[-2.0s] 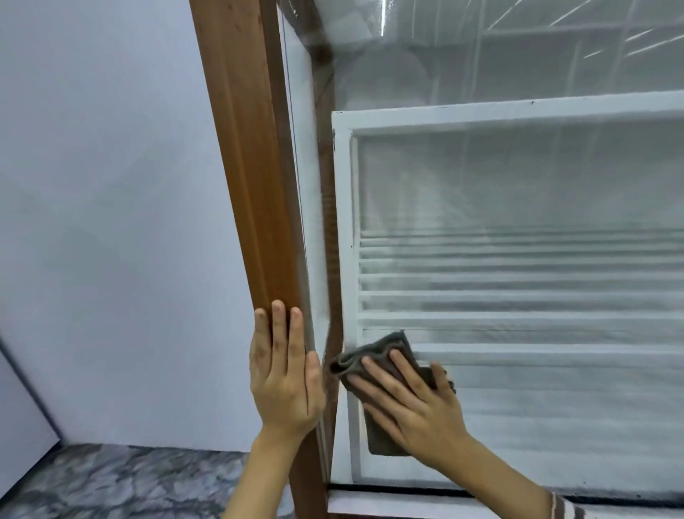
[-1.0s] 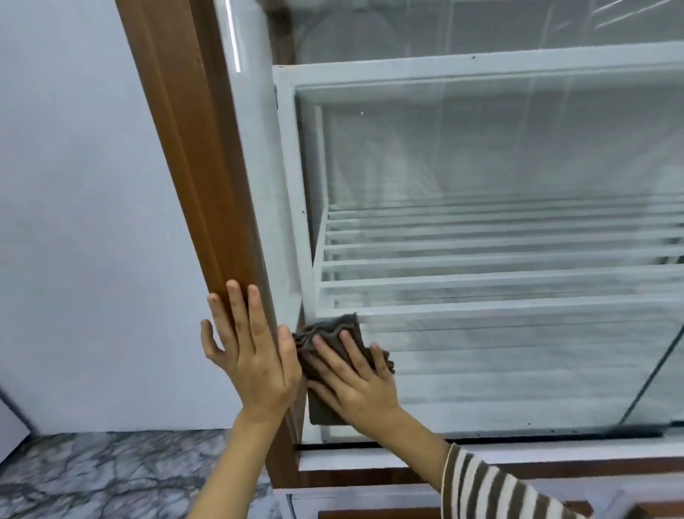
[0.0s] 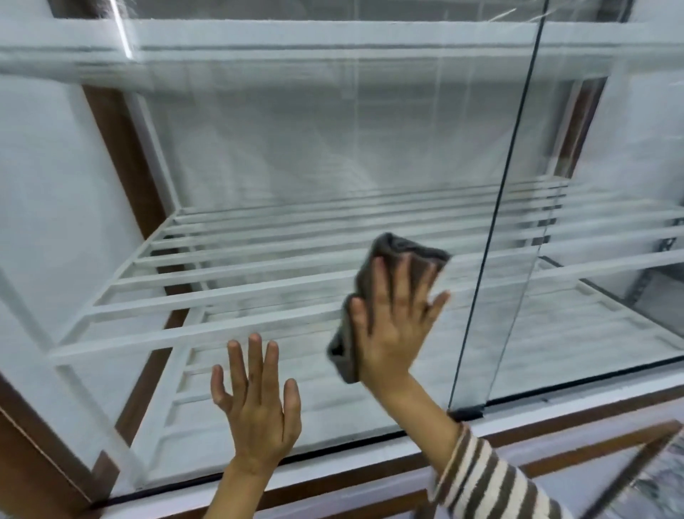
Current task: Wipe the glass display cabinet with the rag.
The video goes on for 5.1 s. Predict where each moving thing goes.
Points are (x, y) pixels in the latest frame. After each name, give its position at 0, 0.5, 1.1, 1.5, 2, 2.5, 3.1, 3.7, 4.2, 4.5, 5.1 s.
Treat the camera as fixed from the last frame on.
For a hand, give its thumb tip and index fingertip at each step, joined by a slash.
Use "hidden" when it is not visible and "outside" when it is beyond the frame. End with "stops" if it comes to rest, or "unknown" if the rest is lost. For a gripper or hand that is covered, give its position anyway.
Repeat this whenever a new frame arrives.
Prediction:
dark grey-brown rag: (385, 303) (487, 317) (499, 350) (470, 394) (461, 399) (413, 407) (377, 418) (347, 422) (293, 442) (284, 415) (208, 427)
left hand: (285, 373)/(266, 335) (357, 363)/(338, 327) (389, 348)/(380, 314) (388, 347)/(382, 313) (387, 348)/(379, 315) (362, 372)/(354, 337) (266, 412)/(244, 376) (211, 418)/(192, 380) (186, 426)/(182, 389) (171, 416)/(162, 385) (96, 438)/(80, 401)
right hand: (359, 290)/(392, 252) (457, 307)/(487, 276) (467, 349)/(488, 315) (442, 412)/(457, 368) (435, 422)/(450, 374) (405, 425)/(407, 385) (375, 433)/(368, 398) (334, 441)/(330, 398) (292, 461)/(278, 423) (254, 436)/(262, 389) (176, 458)/(180, 408)

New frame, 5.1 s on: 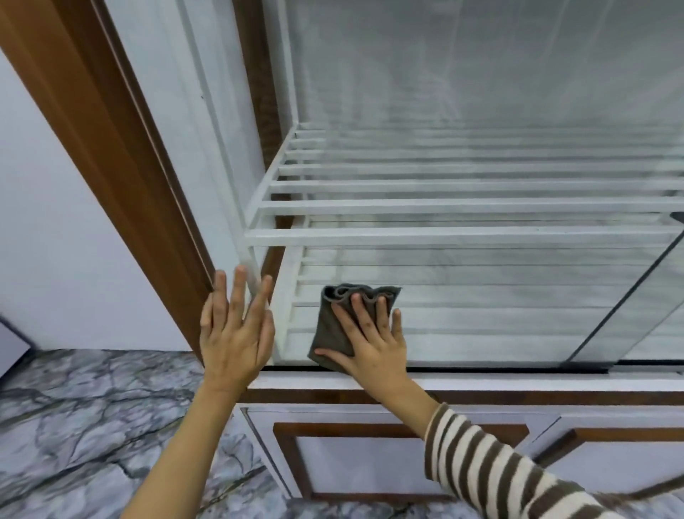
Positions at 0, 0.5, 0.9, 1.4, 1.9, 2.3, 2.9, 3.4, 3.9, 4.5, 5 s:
dark grey-brown rag: (352, 324) (316, 319) (304, 336) (279, 357) (273, 360) (284, 354) (279, 313) (367, 313) (493, 328) (573, 347) (598, 232)
left hand: (268, 313)/(265, 279) (248, 312)/(245, 280) (213, 311)/(184, 281) (212, 314)/(189, 281) (212, 315)/(190, 282) (213, 314)/(192, 282) (226, 315)/(188, 281) (299, 318)/(287, 278) (416, 282)/(420, 237) (460, 266)/(436, 227) (443, 266)/(423, 216)
right hand: (318, 344)/(335, 302) (289, 336)/(309, 291) (292, 348)/(288, 313) (302, 362)/(257, 348) (272, 386)/(250, 338) (294, 380)/(263, 336) (260, 334)/(258, 289) (336, 325)/(359, 283) (464, 336)/(510, 297) (545, 347)/(608, 322) (544, 225)/(648, 176)

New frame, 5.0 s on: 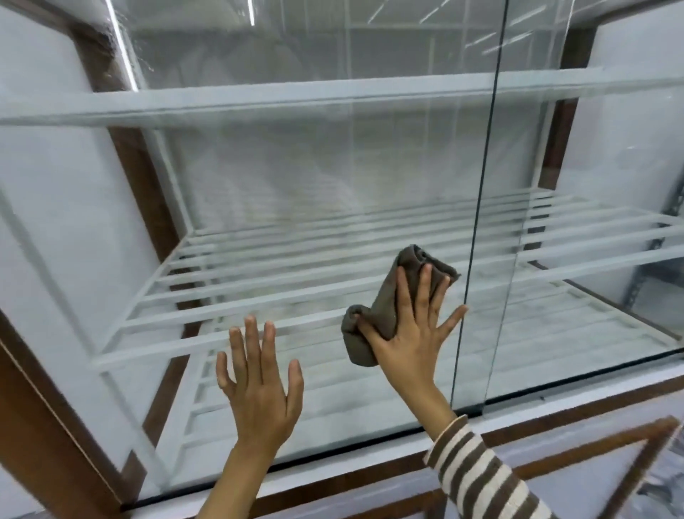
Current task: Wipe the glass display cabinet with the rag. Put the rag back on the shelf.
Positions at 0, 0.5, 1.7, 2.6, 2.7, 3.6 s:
dark grey-brown rag: (395, 304) (246, 308) outside outside outside outside
left hand: (284, 355)/(253, 317) (170, 356)/(136, 317) outside outside outside outside
right hand: (360, 304)/(412, 259) (231, 320)/(234, 278) outside outside outside outside

